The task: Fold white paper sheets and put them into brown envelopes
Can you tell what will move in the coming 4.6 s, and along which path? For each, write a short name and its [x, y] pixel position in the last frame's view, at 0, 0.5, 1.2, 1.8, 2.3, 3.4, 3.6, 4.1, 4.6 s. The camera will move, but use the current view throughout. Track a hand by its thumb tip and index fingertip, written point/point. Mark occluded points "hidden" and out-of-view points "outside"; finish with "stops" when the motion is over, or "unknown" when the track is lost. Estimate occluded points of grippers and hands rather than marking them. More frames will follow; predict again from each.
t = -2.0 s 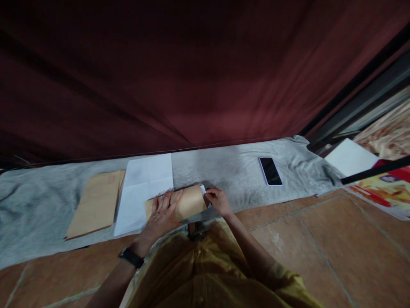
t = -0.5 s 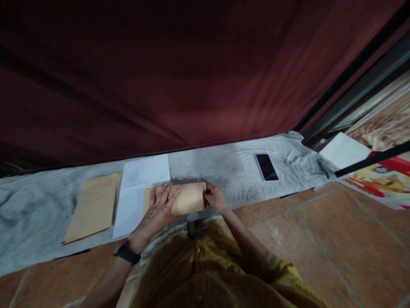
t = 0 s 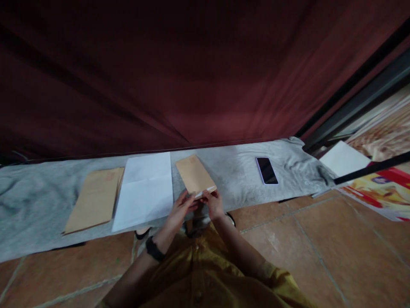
left hand: [195, 196]/[192, 190] [197, 198]/[193, 190] [191, 198]/[185, 188] [193, 204]/[195, 196] [189, 203]/[194, 196] [201, 209]/[203, 197] [199, 211]/[203, 199] [196, 211]/[198, 196] [200, 213]/[193, 198]
right hand: [204, 189]/[206, 190] [203, 193]/[206, 193] [205, 201]/[201, 198] [206, 200]/[202, 198] [208, 196]/[205, 196] [208, 193]/[205, 192] [199, 201]/[194, 193] [195, 209]/[195, 194] [204, 207]/[205, 192]

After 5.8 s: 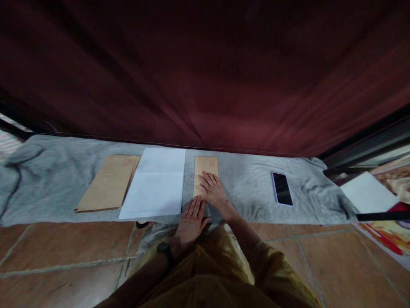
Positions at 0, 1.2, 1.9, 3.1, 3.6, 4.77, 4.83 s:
left hand: [207, 218]/[205, 202] [207, 217]/[211, 202] [206, 222]/[206, 203] [201, 221]/[200, 203] [205, 217]/[202, 201] [204, 197]/[200, 197] [204, 197]/[200, 198]
right hand: [201, 188]/[199, 178] [212, 214]/[209, 201] [213, 214]/[213, 201] [211, 215]/[211, 201] [211, 214]/[212, 201] [215, 213]/[214, 201] [215, 213]/[214, 201]

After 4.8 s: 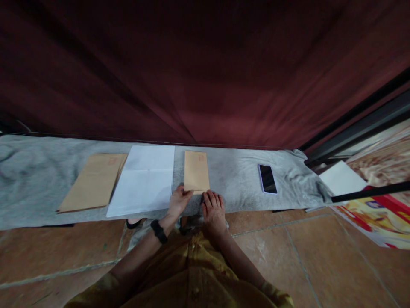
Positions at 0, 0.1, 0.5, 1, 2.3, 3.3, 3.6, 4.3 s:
left hand: [193, 191]/[189, 191] [194, 190]/[189, 192] [196, 191]/[192, 192] [196, 195]/[194, 194] [190, 195]/[190, 196] [201, 196]/[199, 195] [197, 196]/[194, 192] [195, 196]/[190, 188]
right hand: [205, 205]/[204, 194] [205, 205]/[204, 193] [208, 194]/[212, 185] [198, 194]/[198, 198] [212, 194]/[211, 190] [204, 195]/[207, 196] [208, 193]/[209, 196] [217, 194]/[216, 190]

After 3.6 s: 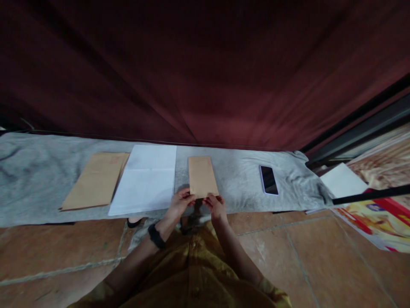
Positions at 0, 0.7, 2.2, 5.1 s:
brown envelope: [202, 176] [201, 176] [201, 176] [211, 187]
left hand: [198, 196]/[196, 192] [196, 196]/[192, 188] [195, 212]/[194, 198] [205, 203]/[203, 202]
right hand: [209, 193]/[211, 197] [219, 195]/[217, 191] [215, 206]/[211, 195] [223, 186]/[220, 188]

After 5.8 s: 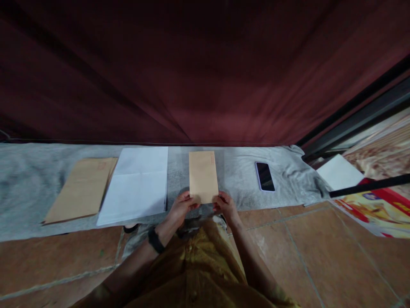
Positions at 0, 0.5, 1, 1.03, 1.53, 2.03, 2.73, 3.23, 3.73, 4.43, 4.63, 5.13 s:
brown envelope: [204, 176] [211, 176] [232, 169] [232, 170] [232, 172] [234, 172] stops
left hand: [200, 199]/[198, 195] [206, 197]/[204, 194] [225, 189]/[225, 183] [225, 188]/[225, 182] [226, 190]/[223, 179] [224, 190]/[226, 179] [223, 199]/[232, 192] [227, 201]/[231, 194] [221, 201]/[231, 194] [213, 186]/[215, 177] [212, 183]/[214, 175] [211, 176]/[211, 172]
right hand: [214, 197]/[214, 196] [223, 194]/[221, 196] [243, 186]/[240, 186] [244, 186]/[241, 186] [247, 188]/[245, 186] [248, 189]/[247, 187] [247, 190]/[246, 187] [185, 221]/[190, 215] [190, 228]/[189, 228] [198, 231]/[199, 221] [198, 230]/[196, 223] [192, 227]/[190, 216]

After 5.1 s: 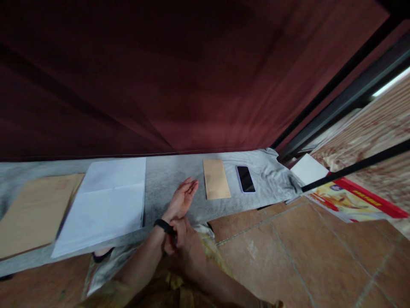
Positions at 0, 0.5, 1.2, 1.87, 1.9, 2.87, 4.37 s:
left hand: [191, 184]/[191, 181] [197, 188]/[200, 184] [211, 209]/[215, 199] [212, 210]/[217, 200] [212, 210]/[216, 200] [212, 216]/[212, 203] [82, 217]/[82, 209]
right hand: [171, 242]/[168, 230] [177, 238]/[175, 224] [227, 200]/[223, 193] [228, 196]/[226, 189] [227, 196]/[225, 189] [213, 193]/[211, 183] [184, 195]/[184, 188]

